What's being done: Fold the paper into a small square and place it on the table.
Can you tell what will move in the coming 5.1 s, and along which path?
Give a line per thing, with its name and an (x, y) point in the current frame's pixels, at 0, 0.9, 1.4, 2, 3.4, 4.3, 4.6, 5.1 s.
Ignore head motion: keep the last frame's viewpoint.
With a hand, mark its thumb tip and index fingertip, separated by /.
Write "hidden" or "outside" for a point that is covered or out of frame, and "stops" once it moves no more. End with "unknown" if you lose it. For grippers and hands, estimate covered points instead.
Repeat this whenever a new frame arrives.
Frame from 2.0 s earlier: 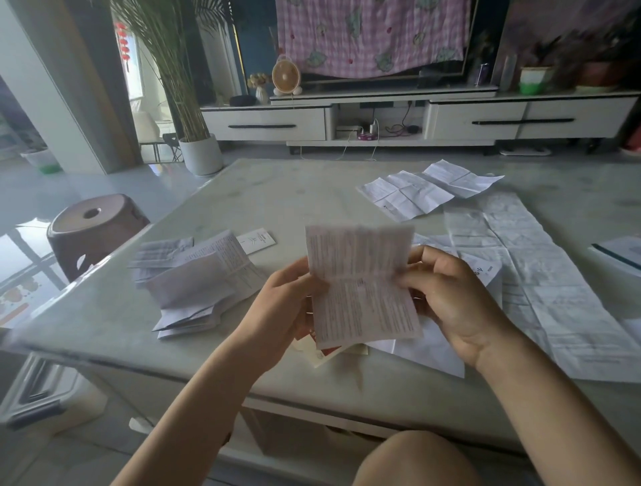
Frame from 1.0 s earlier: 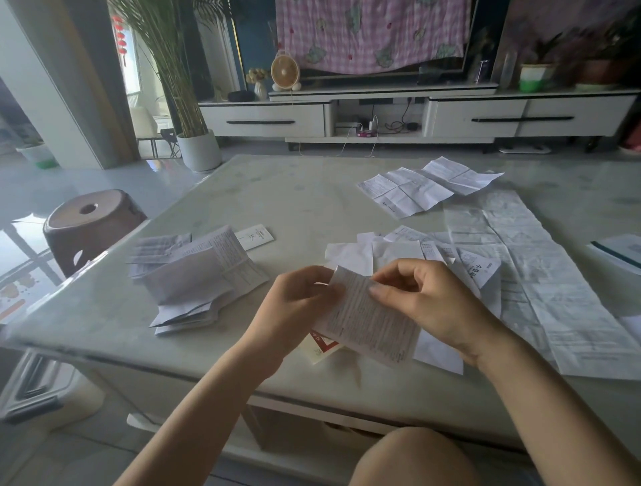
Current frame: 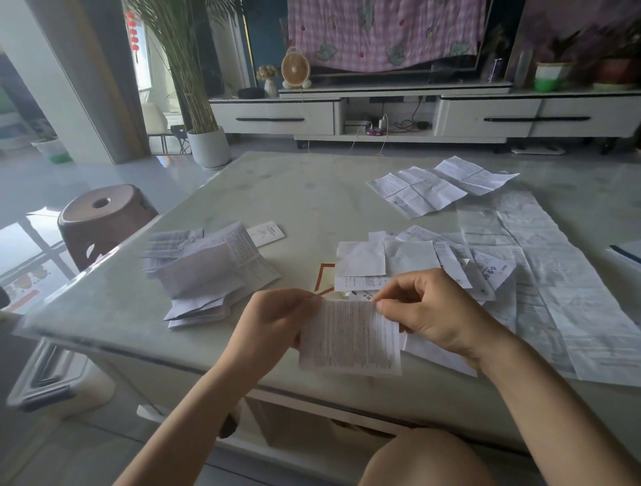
white leaflet with dense print: (351, 337) (242, 320) stops
cream leaflet with red border and white back: (361, 259) (361, 259) (362, 242) (374, 257) (356, 298) (279, 285) (257, 280) (257, 280)
white leaflet with small printed table: (406, 263) (406, 263) (406, 263) (406, 263) (406, 263) (406, 263) (389, 241) (373, 230)
left hand: (317, 298)/(333, 307) (223, 277)/(208, 266) (297, 270)/(302, 261) (343, 257)/(352, 260) (324, 291)/(330, 287) (277, 274)/(269, 263) (309, 262)/(315, 259) (343, 241)/(366, 249)
right hand: (371, 305)/(367, 309) (394, 283)/(379, 272) (372, 275)/(371, 251) (396, 256)/(394, 239) (385, 276)/(390, 272) (374, 310)/(370, 292) (378, 275)/(379, 236) (378, 271)/(360, 274)

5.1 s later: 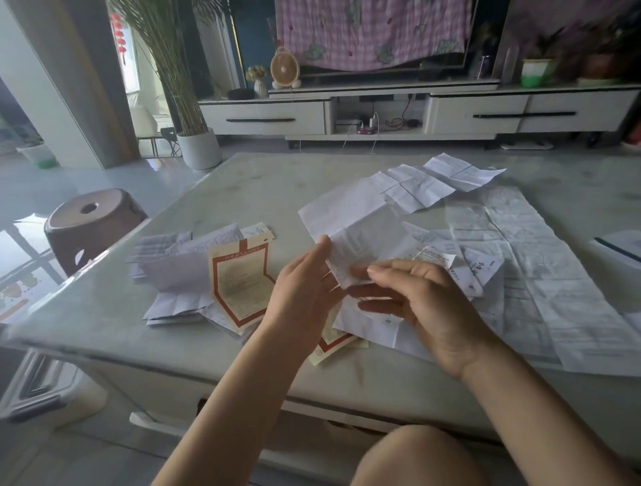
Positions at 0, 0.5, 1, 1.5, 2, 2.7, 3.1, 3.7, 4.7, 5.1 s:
cream leaflet with red border and white back: (243, 282) (243, 282) (243, 282) (243, 282) (243, 294) (211, 327) (211, 327) (211, 327) hidden hidden
white leaflet with small printed table: (356, 228) (370, 266) (364, 279) (356, 281) (354, 277) (230, 311) (231, 283) (240, 299) (241, 286) (241, 305)
left hand: (330, 240)/(354, 247) (336, 267)/(352, 271) (335, 285)/(333, 246) (212, 274)/(182, 253) (214, 297)/(232, 286) (188, 308)/(205, 315) (171, 280)/(159, 277) (239, 307)/(224, 264) (221, 281)/(231, 283) (215, 284)/(221, 289)
right hand: (365, 269)/(347, 273) (382, 258)/(401, 225) (371, 275)/(372, 246) (369, 271)/(364, 254) (370, 273)/(366, 254) (250, 291)/(241, 275) (246, 264)/(242, 270) (249, 305)/(238, 264) (242, 278)/(240, 276) (245, 278)/(237, 280)

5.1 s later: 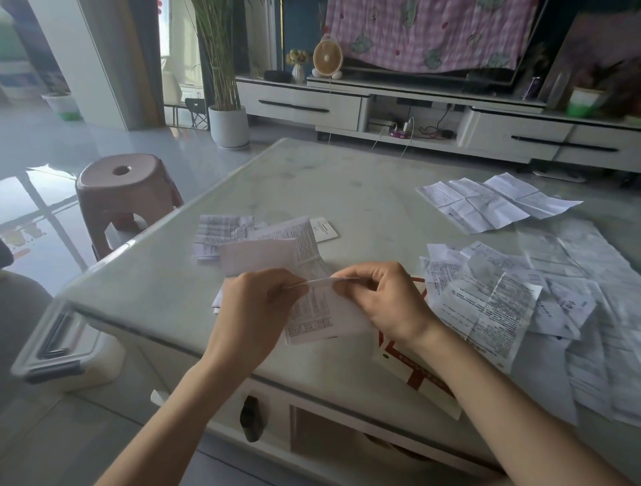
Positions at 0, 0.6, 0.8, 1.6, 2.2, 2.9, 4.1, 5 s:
white leaflet with small printed table: (322, 309) (294, 279) (280, 301) (289, 302) stops
small off-white printed leaflet: (489, 311) (489, 311) (489, 311) (492, 321) (522, 287) (504, 322) (475, 337) (466, 363)
left hand: (300, 282)/(308, 289) (261, 281)/(264, 271) (253, 287)/(251, 270) (423, 288)/(424, 270) (481, 289)/(453, 249) (443, 307)/(485, 306) (450, 339)/(452, 351) (438, 334)/(456, 355)
right hand: (331, 281)/(323, 281) (343, 253)/(344, 249) (358, 261)/(354, 259) (472, 319)/(481, 271) (520, 271)/(519, 273) (504, 310)/(504, 303) (469, 316)/(481, 317) (456, 325)/(462, 332)

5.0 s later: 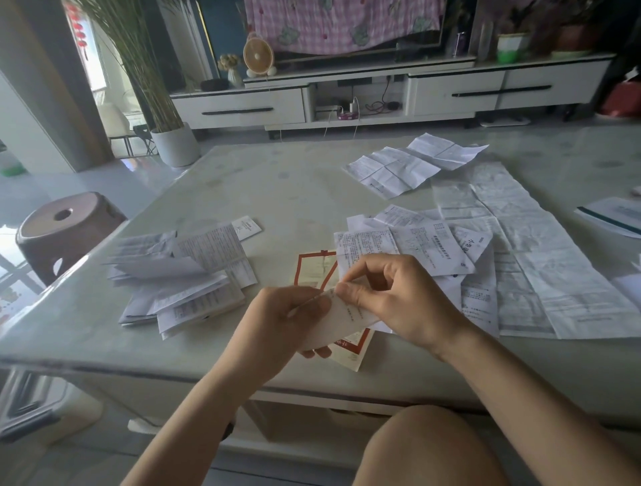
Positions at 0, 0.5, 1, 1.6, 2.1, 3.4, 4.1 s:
small off-white printed leaflet: (338, 319) (299, 341) (207, 321) (204, 297) (197, 273) stops
white leaflet printed on both sides: (366, 248) (366, 248) (366, 248) (366, 248) (366, 248) (365, 269) (359, 272)
left hand: (324, 300)/(341, 314) (290, 323)/(306, 347) (192, 341)/(186, 351) (170, 301)/(180, 277) (167, 298)/(169, 284) (359, 265)/(353, 263) (322, 277)/(341, 268)
right hand: (331, 287)/(335, 292) (301, 310)/(314, 307) (225, 300)/(235, 304) (225, 273)/(225, 252) (256, 228)/(255, 226) (388, 241)/(380, 228) (372, 272)/(351, 257)

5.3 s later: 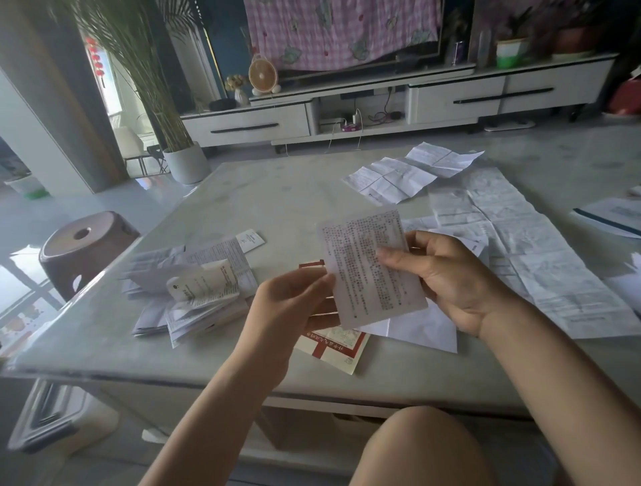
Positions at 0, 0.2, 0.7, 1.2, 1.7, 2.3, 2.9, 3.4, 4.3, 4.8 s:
white leaflet printed on both sides: (373, 268) (369, 273) (350, 293) (352, 305) (332, 309) (235, 314) (237, 307) stops
white sheet with blank back: (419, 328) (419, 328) (419, 328) (419, 328) (419, 328) (419, 328) (373, 300) (405, 249) (403, 236) (428, 255)
left hand: (333, 278)/(346, 277) (328, 273)/(340, 276) (317, 261)/(339, 277) (334, 284)/(346, 282) (308, 292)/(323, 296) (209, 317)/(194, 313) (292, 307)/(296, 294) (335, 273)/(336, 270) unknown
right hand: (374, 255)/(374, 253) (372, 264)/(366, 253) (381, 278)/(373, 292) (354, 281)/(347, 283) (359, 287)/(352, 286) (349, 280)/(339, 278) (376, 319)/(361, 283) (425, 225)/(404, 221) (414, 183)/(420, 161) (429, 228)/(454, 171)

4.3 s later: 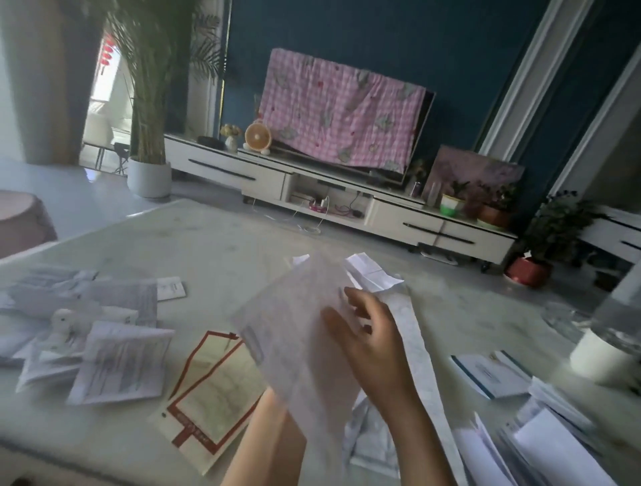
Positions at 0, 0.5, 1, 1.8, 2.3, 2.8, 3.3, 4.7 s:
white sheet with blank back: (301, 346) (319, 368) (308, 355) (336, 344) (336, 348) (342, 351) (352, 371) (270, 317)
right hand: (319, 308)/(335, 286) (323, 345)/(359, 302) (330, 303)/(326, 303) (347, 343)/(363, 318) (347, 335)/(352, 329) (365, 345)/(356, 334) (390, 363)/(382, 369) (304, 325)/(308, 326)

